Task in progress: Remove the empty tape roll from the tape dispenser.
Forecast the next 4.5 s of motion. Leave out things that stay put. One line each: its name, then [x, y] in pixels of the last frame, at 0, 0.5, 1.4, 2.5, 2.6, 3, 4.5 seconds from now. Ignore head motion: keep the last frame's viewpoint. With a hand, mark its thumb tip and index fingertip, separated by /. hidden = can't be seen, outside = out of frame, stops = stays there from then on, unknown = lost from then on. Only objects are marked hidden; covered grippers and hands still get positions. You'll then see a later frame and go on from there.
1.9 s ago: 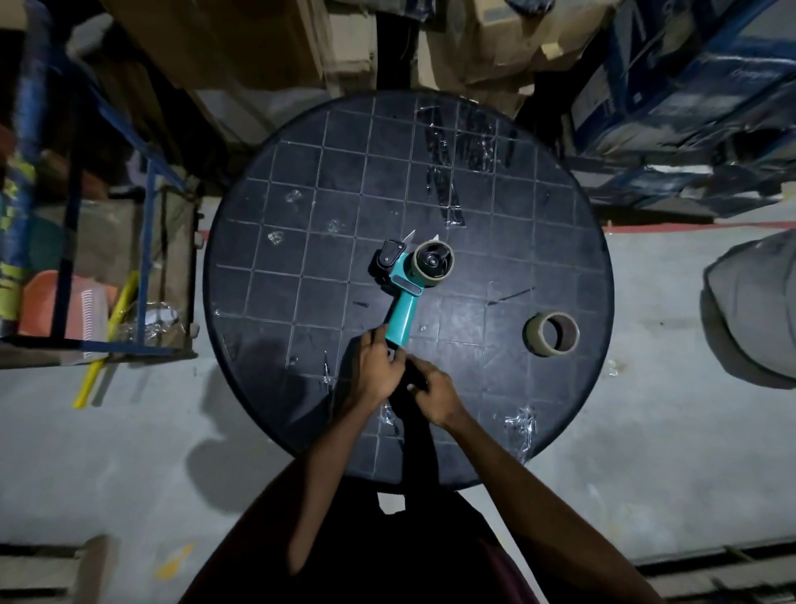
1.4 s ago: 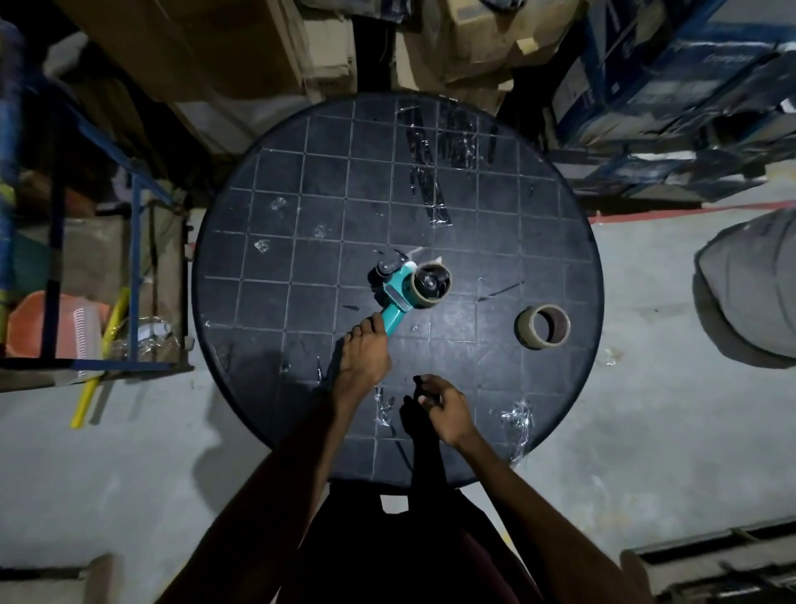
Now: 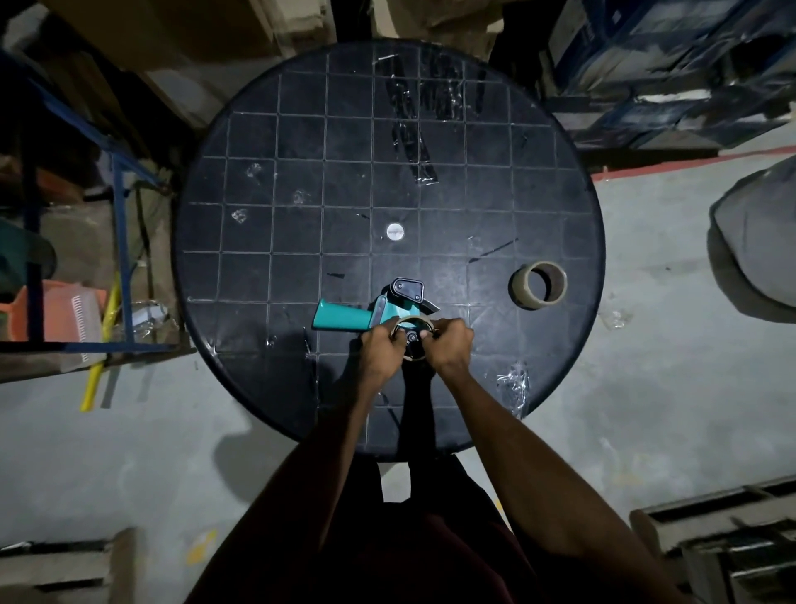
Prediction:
teal tape dispenser: [381, 314] [382, 312] [381, 312] [381, 314] [380, 313] [381, 311] [368, 327]
left hand: [401, 329]/[399, 313] [401, 327]/[395, 316] [400, 333]/[394, 316] [400, 333]/[396, 316] [399, 333]/[395, 320] [398, 333]/[395, 321] [371, 355]/[386, 286]
right hand: [423, 332]/[430, 327] [426, 331]/[430, 325] [428, 330]/[428, 323] [422, 333]/[426, 324] [422, 332]/[426, 323] [418, 332]/[425, 323] [395, 365]/[402, 314]

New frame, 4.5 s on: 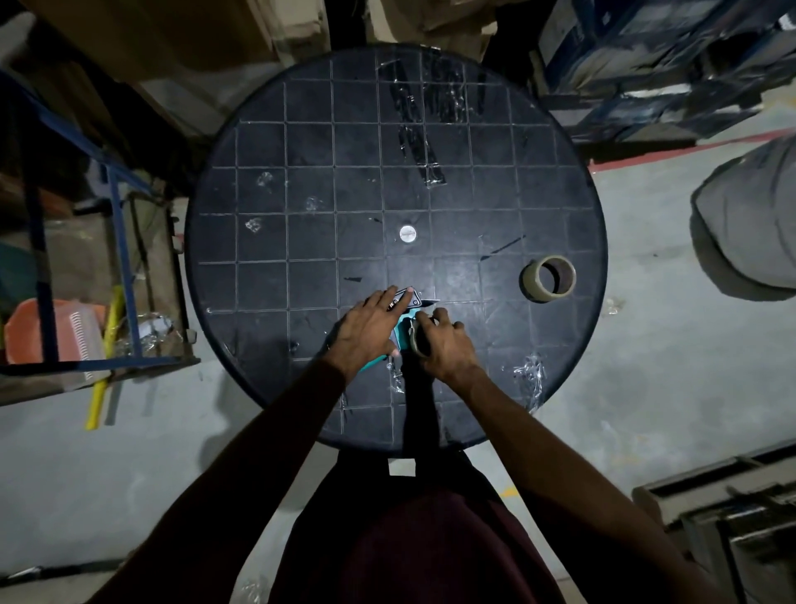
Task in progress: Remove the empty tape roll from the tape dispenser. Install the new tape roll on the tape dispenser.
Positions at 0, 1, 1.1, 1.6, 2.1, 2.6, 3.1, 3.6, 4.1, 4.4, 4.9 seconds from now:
teal tape dispenser: [396, 329] [399, 335] [402, 332] [394, 354] [386, 357] [370, 351] [381, 341] [386, 343] stops
empty cardboard tape roll: [425, 335] [431, 341] [442, 342] [440, 337] [315, 357] [281, 336] [265, 294] stops
new tan tape roll: [549, 279] [549, 279] [549, 279] [549, 279] [549, 279] [549, 279] [549, 279] [549, 279] [549, 279] [549, 278] [516, 342]
left hand: [396, 356]/[407, 288] [393, 333]/[406, 285] [390, 336]/[406, 286] [383, 361]/[361, 319] [291, 383]/[284, 365] [260, 358]/[266, 345] [267, 341]/[271, 341] [341, 369]/[346, 360] [440, 352]/[444, 346] [512, 351]/[510, 347] [514, 375]/[525, 314]
right hand: [420, 363]/[423, 314] [415, 366]/[422, 315] [431, 366]/[435, 317] [429, 373]/[436, 319] [319, 399]/[301, 346] [354, 375]/[338, 334] [364, 381]/[362, 344] [380, 384]/[376, 347] [490, 367]/[492, 331] [534, 334]/[556, 293] [542, 376]/[527, 354]

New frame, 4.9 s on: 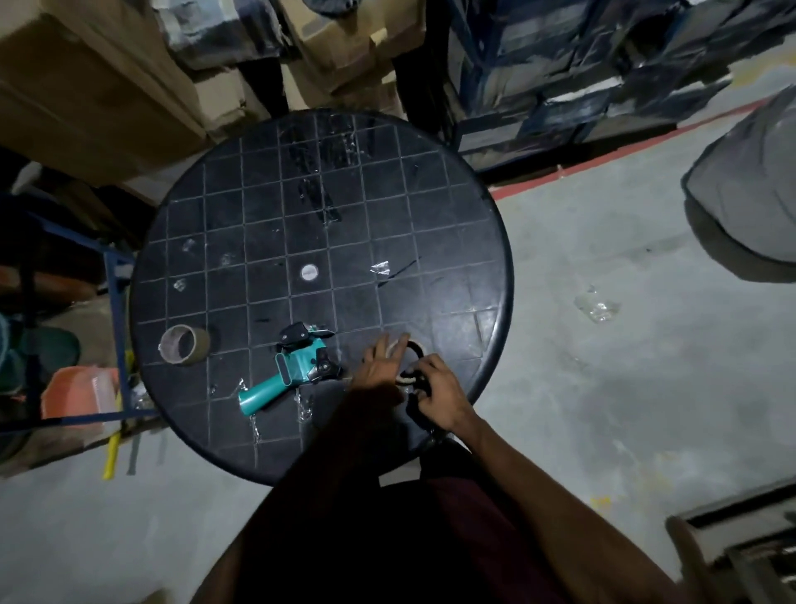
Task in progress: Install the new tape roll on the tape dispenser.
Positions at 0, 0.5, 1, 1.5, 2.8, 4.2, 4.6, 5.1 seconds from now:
new tan tape roll: [407, 362] [398, 374] [313, 382] [327, 365] [320, 368] [328, 369] stops
left hand: [395, 397]/[403, 335] [418, 394]/[388, 351] [319, 414]/[287, 361] [324, 396]/[295, 339] [305, 394]/[288, 350] [302, 397]/[296, 350] [306, 395]/[298, 367] [306, 395]/[298, 350]
right hand: [425, 394]/[411, 374] [423, 393]/[417, 365] [319, 388]/[318, 370] [339, 364]/[335, 350] [307, 402]/[307, 343] [332, 387]/[325, 348] [331, 381]/[319, 343] [334, 377]/[321, 348]

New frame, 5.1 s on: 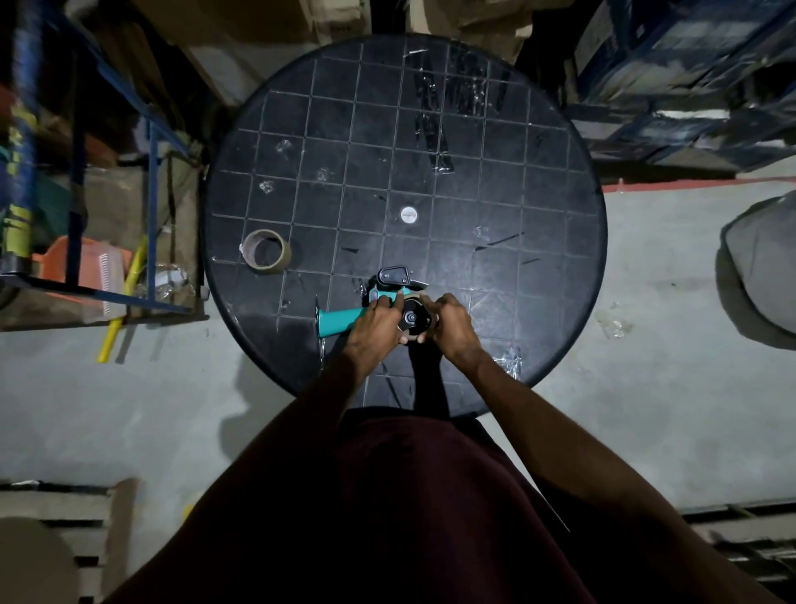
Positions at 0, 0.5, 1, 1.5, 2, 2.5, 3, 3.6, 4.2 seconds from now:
left hand: [397, 337]/[397, 291] [404, 342]/[393, 294] [396, 336]/[395, 294] [391, 332]/[387, 304] [389, 335]/[396, 292] [393, 342]/[395, 298] [393, 336]/[395, 292] [365, 333]/[369, 283] [355, 348]/[368, 332]
right hand: [429, 327]/[421, 295] [422, 320]/[423, 303] [428, 337]/[421, 301] [426, 321]/[427, 302] [412, 343]/[426, 320] [421, 344]/[419, 304] [421, 341]/[426, 292] [409, 350]/[428, 303] [398, 337]/[413, 326]

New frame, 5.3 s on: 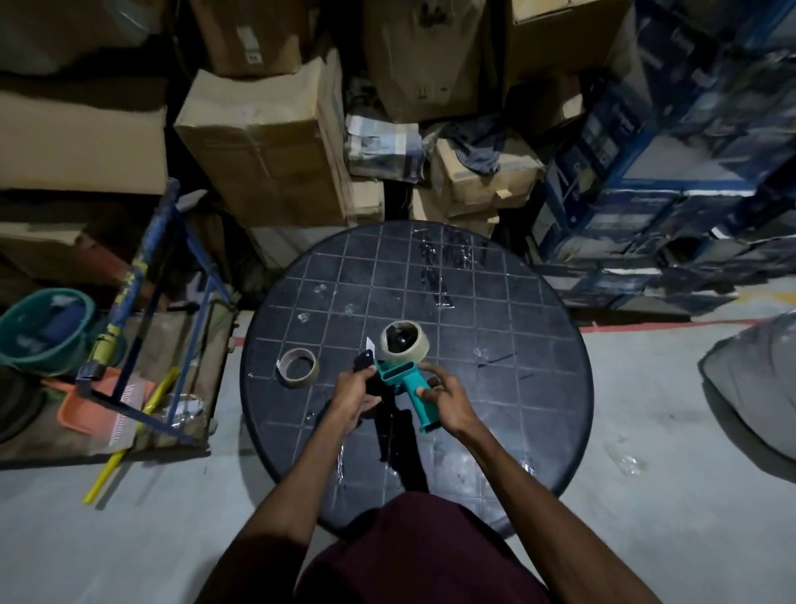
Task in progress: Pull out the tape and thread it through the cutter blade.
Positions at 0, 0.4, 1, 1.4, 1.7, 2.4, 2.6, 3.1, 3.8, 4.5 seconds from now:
teal tape dispenser: [402, 375] [417, 354] [423, 353] [428, 359] [429, 366] [428, 378] [430, 377] [427, 377] [427, 372] [424, 367]
new tan tape roll: [404, 341] [426, 321] [432, 319] [435, 324] [434, 331] [435, 338] [438, 338] [434, 336] [436, 333] [429, 328]
left hand: [376, 366]/[375, 371] [399, 352]/[366, 341] [414, 346]/[404, 306] [425, 352]/[411, 325] [430, 353]/[415, 343] [435, 368]/[407, 357] [420, 364]/[410, 359] [416, 361]/[409, 347] [410, 354]/[410, 343] [423, 353]/[405, 335]
right hand: [423, 393]/[418, 370] [417, 385]/[436, 320] [432, 385]/[446, 326] [434, 390]/[453, 330] [435, 398]/[453, 337] [438, 405]/[449, 347] [440, 406]/[453, 347] [437, 404]/[453, 343] [438, 399]/[454, 339] [438, 395]/[450, 333]

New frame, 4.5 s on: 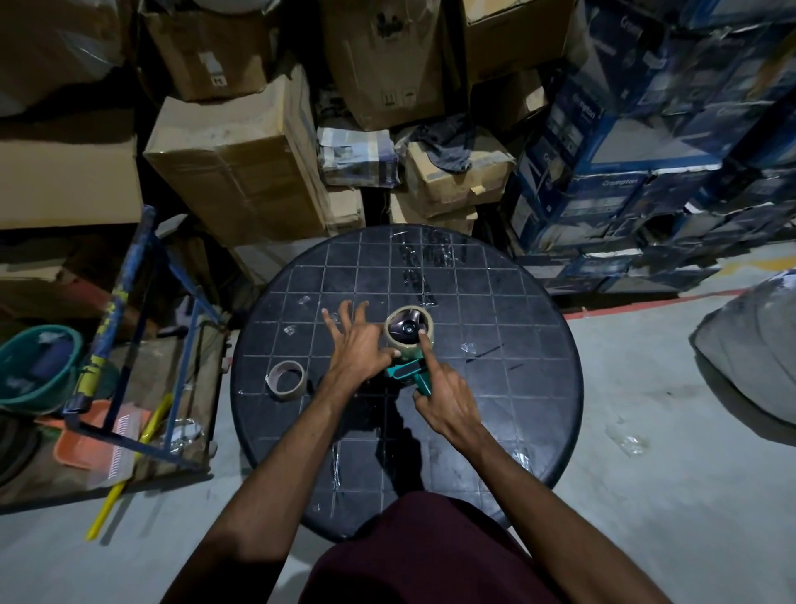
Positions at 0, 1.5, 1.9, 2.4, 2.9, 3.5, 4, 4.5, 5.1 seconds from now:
left hand: [404, 354]/[386, 338] [403, 361]/[381, 341] [400, 354]/[380, 343] [389, 353]/[380, 339] [394, 358]/[386, 334] [388, 356]/[381, 343] [383, 358]/[383, 342] [379, 356]/[379, 355] [406, 362]/[379, 365]

